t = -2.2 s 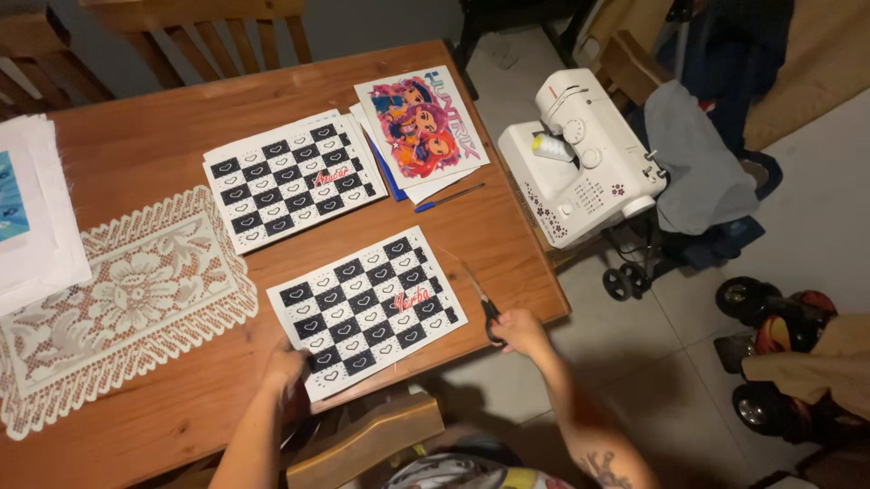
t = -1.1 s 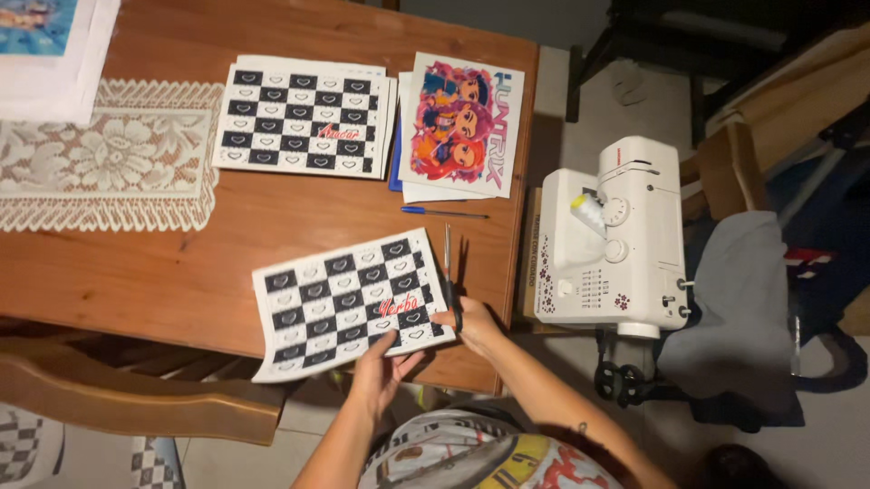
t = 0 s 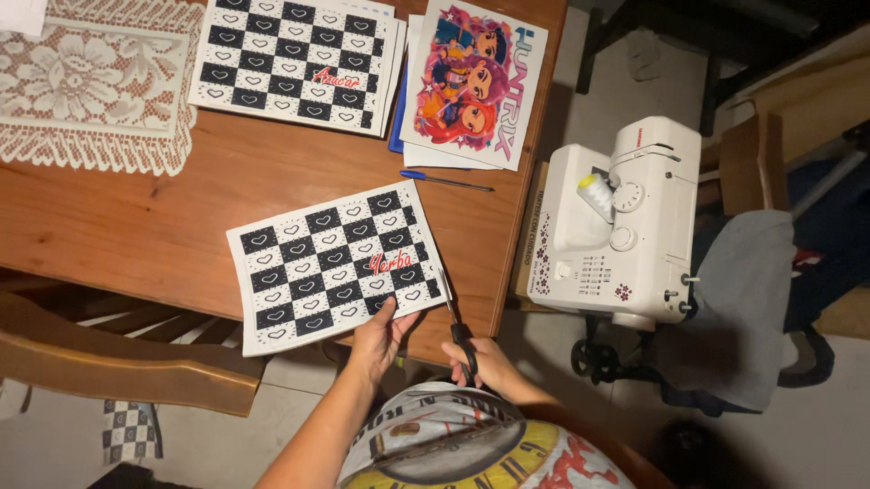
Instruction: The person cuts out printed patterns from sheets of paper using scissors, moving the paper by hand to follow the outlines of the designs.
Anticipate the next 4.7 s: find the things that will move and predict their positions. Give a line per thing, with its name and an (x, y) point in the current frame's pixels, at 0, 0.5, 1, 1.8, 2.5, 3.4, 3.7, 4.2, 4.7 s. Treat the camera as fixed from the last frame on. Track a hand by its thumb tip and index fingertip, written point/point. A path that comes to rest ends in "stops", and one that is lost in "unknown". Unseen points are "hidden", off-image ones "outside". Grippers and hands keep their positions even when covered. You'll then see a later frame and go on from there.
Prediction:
checkered heart-print sheet with red "Yerba" lettering: (340, 268) (338, 271) (339, 275) (343, 282) (344, 289) (351, 296) (351, 296) (353, 298) (358, 300)
black-handled scissors: (458, 330) (459, 335) (457, 328) (454, 318) (453, 312) (452, 303) (453, 302) (457, 296) (461, 288)
left hand: (393, 296)/(395, 288) (392, 299)/(398, 293) (394, 303)/(401, 298) (398, 315)/(406, 309) (402, 330)/(402, 314) (405, 341)/(414, 329) (404, 342)/(410, 330) (405, 347)/(414, 337) (406, 352)/(419, 349)
right hand: (442, 342)/(452, 364) (442, 354)/(461, 373) (439, 343)/(457, 363) (436, 333)/(451, 351) (438, 328)/(450, 346) (438, 311)/(441, 334) (443, 317)/(446, 333) (444, 312)/(452, 331) (459, 314)/(461, 326)

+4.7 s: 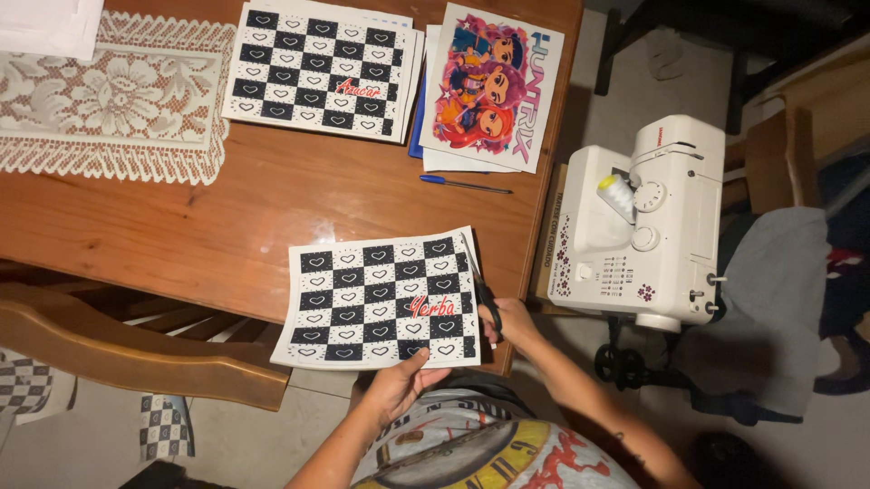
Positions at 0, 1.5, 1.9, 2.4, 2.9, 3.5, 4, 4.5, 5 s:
checkered heart-print sheet with red "Yerba" lettering: (381, 300) (373, 282) (379, 284) (384, 289) (387, 291) (391, 292) (393, 291) (395, 291) (393, 279)
black-handled scissors: (481, 288) (489, 317) (488, 315) (486, 312) (486, 309) (485, 303) (483, 296) stops
left hand: (427, 351)/(440, 349) (396, 342)/(391, 331) (398, 347)/(395, 334) (398, 356)/(393, 339) (402, 359)/(397, 342) (402, 361)/(399, 341) (403, 363)/(400, 341) (401, 363)/(401, 341) (430, 306)/(416, 277)
right hand: (479, 314)/(481, 326) (483, 341)/(505, 351) (482, 337)/(504, 347) (474, 332)/(501, 348) (470, 326)/(500, 345) (470, 322)/(501, 338) (469, 314)/(498, 327) (468, 304)/(497, 320) (478, 306)/(483, 325)

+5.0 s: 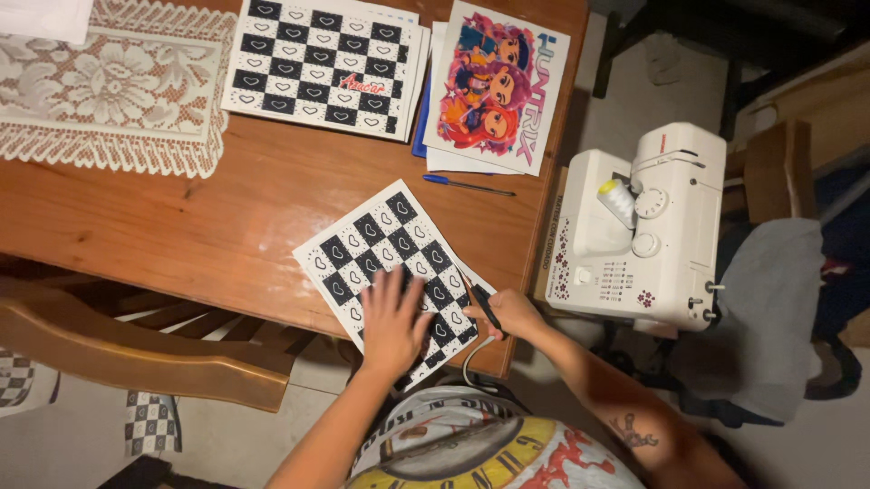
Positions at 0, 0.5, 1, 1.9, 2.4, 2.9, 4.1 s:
black-handled scissors: (480, 296) (473, 288) (471, 280) (467, 271) (461, 262) (458, 256) (436, 234)
left hand: (433, 310)/(418, 280) (448, 317)/(445, 280) (447, 317)/(446, 281) stops
right hand: (480, 310)/(484, 329) (464, 310)/(481, 318) (465, 301)/(482, 309) (452, 291)/(479, 297) (459, 278)/(473, 287) (461, 271)/(466, 281) (416, 252)/(456, 264)

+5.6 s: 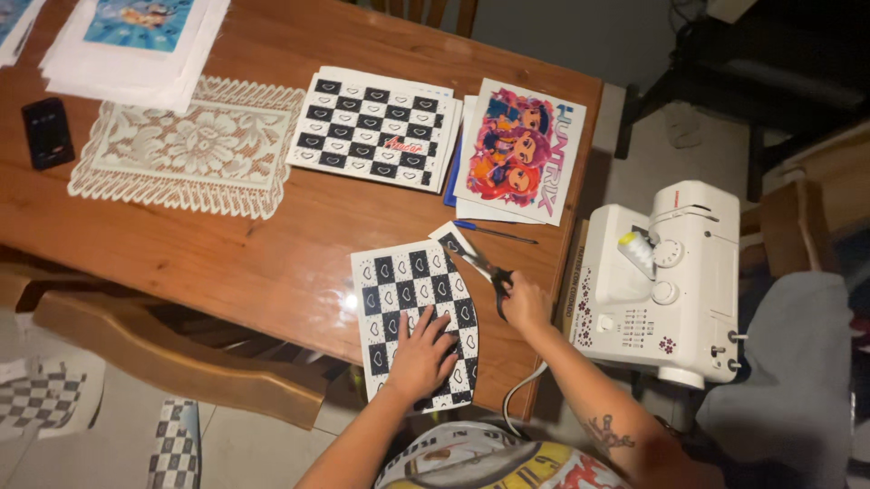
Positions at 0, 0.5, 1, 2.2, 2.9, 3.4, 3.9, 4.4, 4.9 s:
checkered heart-print sheet with red "Yerba" lettering: (416, 323) (412, 328) (412, 328) (418, 306) stops
black-handled scissors: (489, 272) (502, 345) (502, 325) (535, 366) (527, 349) (528, 347) (528, 346) (523, 339) (521, 333)
long white and checkered offcut: (538, 364) (457, 360) (86, 454) hidden hidden hidden hidden hidden hidden
left hand: (457, 357)/(454, 341) (436, 368)/(446, 358) (262, 405)/(257, 385) (474, 328)/(472, 294) stops
right hand: (506, 294)/(510, 289) (473, 357)/(484, 348) (482, 330)/(488, 325) (530, 379)/(533, 401) (513, 361)/(528, 378) (513, 359)/(530, 376) (514, 363)/(534, 378) (511, 365)/(525, 376) (513, 358)/(523, 372)

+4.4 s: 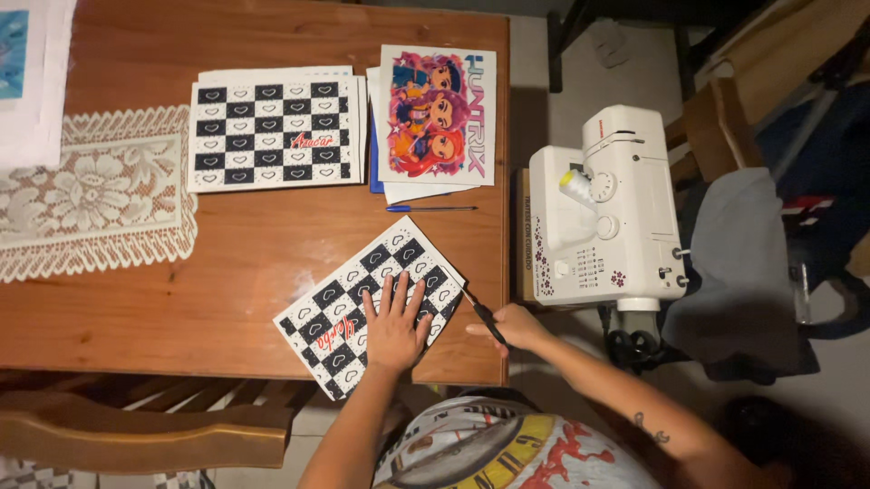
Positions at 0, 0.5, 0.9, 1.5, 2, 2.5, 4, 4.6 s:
black-handled scissors: (481, 311) (477, 306) (474, 303) (467, 297) (461, 293) (457, 289) (440, 268) (437, 262)
right hand: (474, 340)/(491, 346) (473, 333)/(486, 344) (478, 326)/(488, 339) (453, 319)/(478, 329) (449, 315)/(472, 325) (441, 306)/(467, 320) (445, 286)/(450, 297) (443, 281)/(450, 292)

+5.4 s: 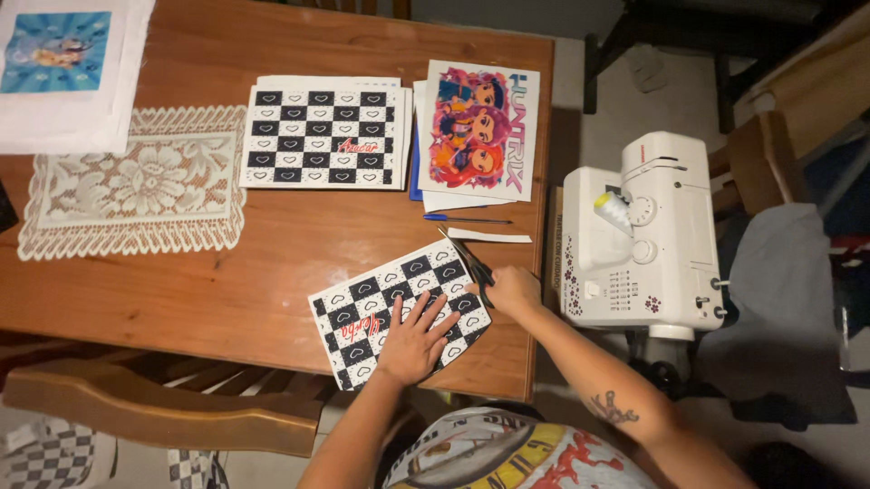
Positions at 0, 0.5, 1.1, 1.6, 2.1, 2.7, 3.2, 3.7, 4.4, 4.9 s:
checkered heart-print sheet with red "Yerba" lettering: (398, 315) (397, 325) (398, 324) (395, 330) (395, 330) (389, 271) (389, 272) (390, 272) (392, 272) (394, 279)
black-handled scissors: (470, 264) (484, 262) (500, 230) (440, 351) (438, 268) (506, 335) (502, 345) (499, 337) (494, 335) (492, 335)
narrow white paper strip: (489, 236) (489, 236) (477, 231) (393, 346) outside hidden hidden hidden hidden hidden
left hand: (448, 339)/(462, 314) (439, 357)/(455, 334) (462, 363)/(454, 332) (390, 361)/(403, 350) (265, 438)/(242, 411) (425, 337)/(407, 307) (435, 307)/(421, 278) (435, 308)/(421, 277) (433, 313)/(422, 281) (435, 319)/(424, 288)
right hand: (478, 286)/(495, 297) (488, 287)/(496, 296) (510, 253)/(522, 243) (427, 365)/(430, 358) (450, 281)/(455, 261) (493, 352)/(509, 364) (490, 361)/(509, 377) (484, 357)/(507, 369) (480, 357)/(504, 367) (476, 357)/(504, 371)

